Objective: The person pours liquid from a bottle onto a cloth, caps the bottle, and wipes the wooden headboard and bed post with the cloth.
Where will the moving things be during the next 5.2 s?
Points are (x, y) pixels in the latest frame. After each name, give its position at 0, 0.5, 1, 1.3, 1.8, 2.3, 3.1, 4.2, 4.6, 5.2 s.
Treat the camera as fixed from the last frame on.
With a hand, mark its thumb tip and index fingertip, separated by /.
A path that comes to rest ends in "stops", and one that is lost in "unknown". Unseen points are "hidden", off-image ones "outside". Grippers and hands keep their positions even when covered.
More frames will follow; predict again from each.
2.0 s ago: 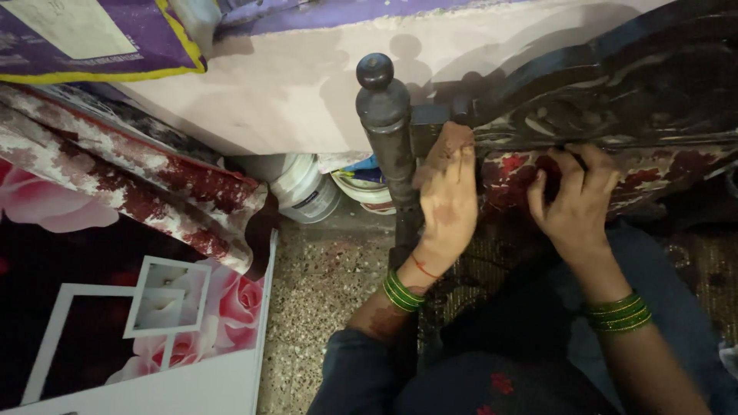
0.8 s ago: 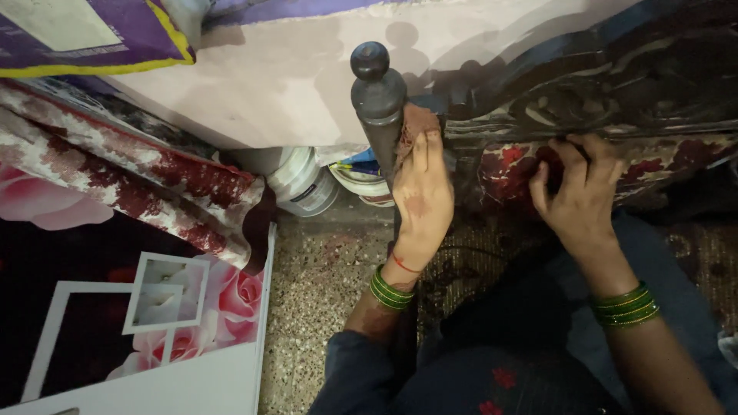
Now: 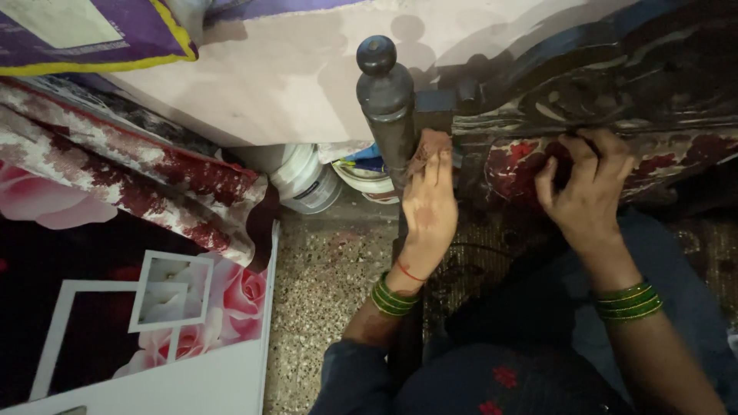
brown cloth: (430, 146) (435, 142) (431, 141) (420, 125) (422, 126) (491, 162) (576, 201) (499, 171) (505, 148) (513, 159)
left hand: (435, 181)/(441, 148) (443, 176)/(447, 143) (444, 178)/(443, 143) (440, 168)/(434, 133) (441, 167)/(435, 134) (500, 213)/(496, 172) (530, 177)/(533, 173) (431, 156)/(448, 165) (422, 156)/(438, 160) (450, 154)/(461, 164)
right hand: (551, 161)/(569, 141) (554, 158)/(570, 137) (553, 159)/(569, 141) (551, 161)/(568, 142) (551, 162)/(565, 141) (556, 167)/(573, 143) (603, 208)/(606, 199) (488, 168)/(472, 142) (511, 145)/(510, 133) (514, 163)/(504, 128)

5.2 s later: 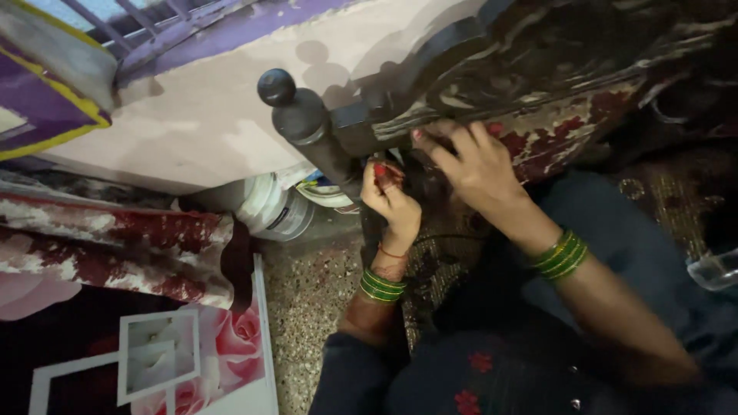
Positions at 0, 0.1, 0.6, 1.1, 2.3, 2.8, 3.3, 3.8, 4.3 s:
brown cloth: (436, 161) (434, 166) (460, 181) (508, 160) (641, 158) (654, 156) (656, 150) (665, 152) (660, 154)
left hand: (381, 168)/(396, 173) (380, 168)/(395, 174) (381, 168)/(396, 175) (406, 171)/(416, 179) (419, 169)/(428, 181) (414, 174)/(425, 183) (416, 172)/(425, 181) (421, 175)/(429, 179) (422, 171)/(432, 182)
right hand: (439, 164)/(419, 135) (437, 160)/(420, 135) (473, 154)/(454, 128) (498, 149)/(480, 127) (684, 88)/(701, 76) (687, 75)/(716, 68) (686, 80)/(729, 98) (704, 76)/outside (705, 74)/outside

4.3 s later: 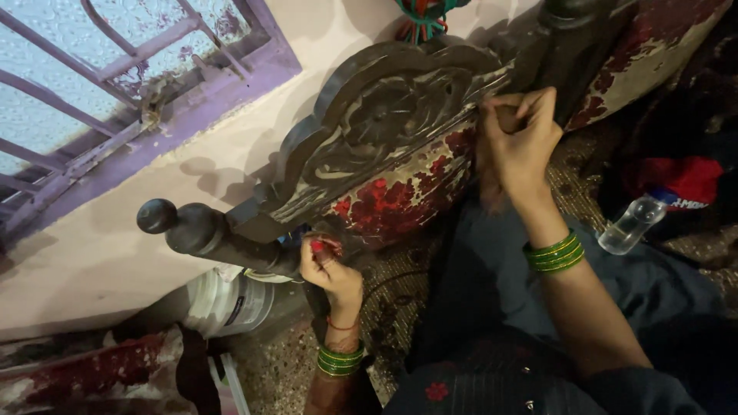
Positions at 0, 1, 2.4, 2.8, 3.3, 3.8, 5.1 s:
brown cloth: (490, 167) (466, 152) (423, 196) (397, 253) (355, 268) (294, 252) (364, 306)
left hand: (315, 241)/(332, 244) (309, 247)/(329, 246) (339, 242)/(342, 238) (393, 248)/(371, 228) (325, 261)/(321, 242) (317, 270)/(311, 256) (343, 309)/(348, 295)
right hand: (491, 103)/(524, 112) (463, 87)/(471, 75) (393, 157)/(397, 149) (378, 201)/(378, 192) (370, 261)/(366, 238) (367, 265)/(362, 251) (363, 317)/(361, 287)

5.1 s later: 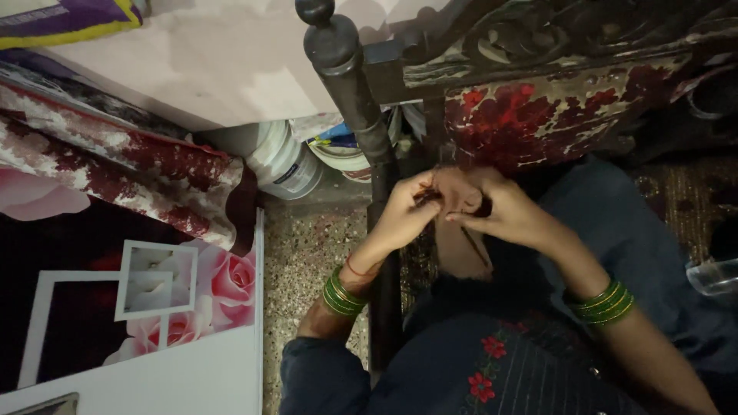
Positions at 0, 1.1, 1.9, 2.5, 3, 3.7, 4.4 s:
brown cloth: (459, 213) (416, 140) (439, 144) (441, 155) (439, 146) (432, 131) (442, 133)
left hand: (438, 204)/(453, 193) (418, 157)/(391, 128) (423, 157)/(433, 144) (432, 164)/(443, 153) (432, 159)/(433, 154) (423, 149)/(424, 143) (437, 142)/(438, 139)
right hand: (451, 222)/(461, 196) (464, 201)/(466, 154) (513, 175)/(513, 145) (520, 170)/(522, 143) (540, 170)/(541, 147) (540, 167)/(545, 137) (486, 185)/(487, 147)

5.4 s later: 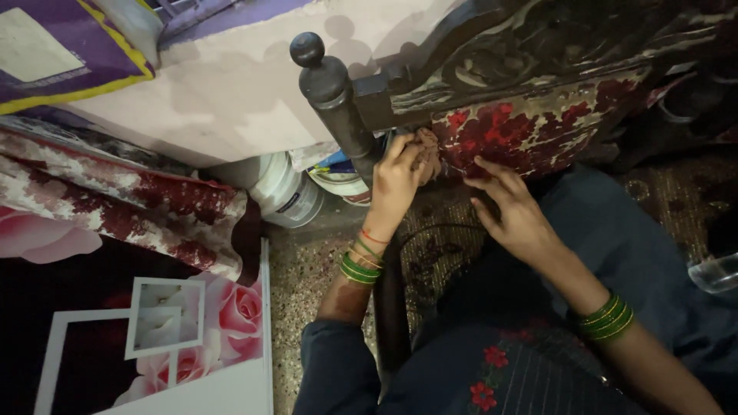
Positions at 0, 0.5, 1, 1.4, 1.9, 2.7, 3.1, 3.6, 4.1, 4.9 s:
brown cloth: (426, 156) (379, 97) (323, 127) (318, 89) (321, 72) (320, 93) (331, 72) (308, 89) (338, 81) (306, 64)
left hand: (421, 162)/(418, 148) (379, 116)/(370, 85) (308, 131)/(285, 122) (320, 90)/(285, 62) (343, 50)/(267, 32) (342, 66)/(340, 12) (336, 35)/(290, 11) (315, 78)/(331, 27) (341, 46)/(319, 20) (326, 34)/(301, 14)
right hand: (474, 205)/(468, 180) (473, 207)/(466, 183) (464, 210)/(458, 184) (456, 213)/(449, 190) (452, 217)/(443, 195) (450, 220)/(438, 199) (449, 221)/(438, 202) (453, 222)/(440, 201) (453, 225)/(443, 206) (367, 93)/(384, 47)

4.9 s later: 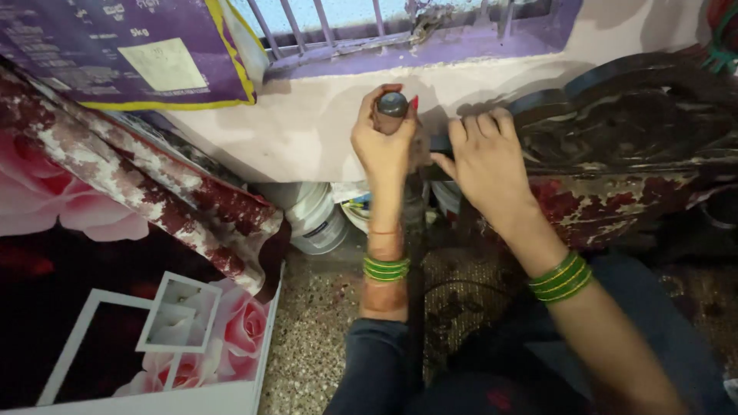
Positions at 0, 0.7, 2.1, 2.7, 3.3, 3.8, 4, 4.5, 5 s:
brown cloth: (392, 124) (387, 148) (401, 160) (401, 166) (415, 205) (442, 233) (446, 242) (468, 250) (474, 250)
left hand: (415, 106)/(398, 88) (405, 137)/(412, 112) (428, 158)/(370, 133) (416, 176)/(377, 153) (423, 226)/(406, 195) (437, 259)/(428, 198) (413, 248)/(432, 205) (471, 234)/(451, 224) (445, 224)/(441, 218)
right hand: (435, 156)/(458, 123) (425, 166)/(458, 140) (437, 168)/(463, 139) (434, 165)/(468, 138) (429, 170)/(465, 142) (472, 202)/(460, 189) (471, 214)/(469, 208) (475, 220)/(478, 215) (488, 211)/(486, 215)

